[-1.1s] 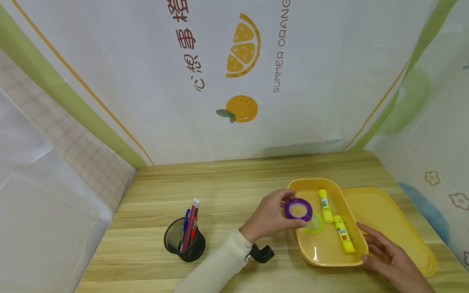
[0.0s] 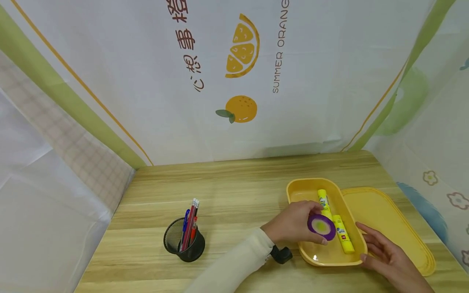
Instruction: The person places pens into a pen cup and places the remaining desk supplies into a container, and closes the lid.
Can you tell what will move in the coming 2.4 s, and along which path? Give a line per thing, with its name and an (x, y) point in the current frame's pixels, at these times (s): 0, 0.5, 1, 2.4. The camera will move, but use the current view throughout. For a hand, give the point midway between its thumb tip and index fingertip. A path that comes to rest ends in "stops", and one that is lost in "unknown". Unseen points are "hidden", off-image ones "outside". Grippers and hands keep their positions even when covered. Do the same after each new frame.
purple tape roll: (321, 227) (324, 235) (319, 232) (312, 242)

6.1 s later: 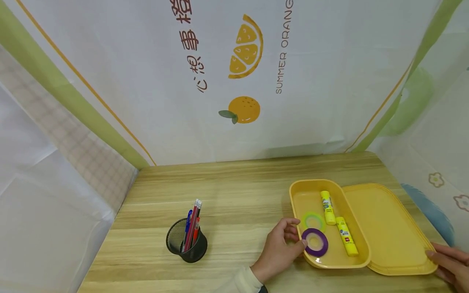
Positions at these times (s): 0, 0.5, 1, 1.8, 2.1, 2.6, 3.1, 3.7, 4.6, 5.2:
yellow plastic container lid: hidden hidden (393, 211) (385, 209) (379, 209) (362, 209) (337, 203) (332, 209) (334, 217) (331, 221)
left hand: (300, 234) (301, 234) (301, 234) (298, 227) (299, 219) (319, 217) (327, 211) (318, 215) (310, 219) (301, 226)

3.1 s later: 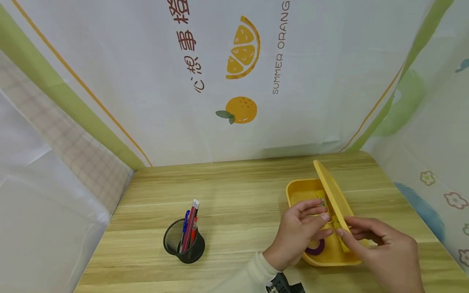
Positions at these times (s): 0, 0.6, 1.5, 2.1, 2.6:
yellow plastic container lid: (333, 201) (328, 208) (330, 216) (328, 219) hidden
left hand: (324, 209) (315, 213) (307, 218) (298, 225) unknown
right hand: (339, 226) (317, 236) (357, 221) (354, 223) unknown

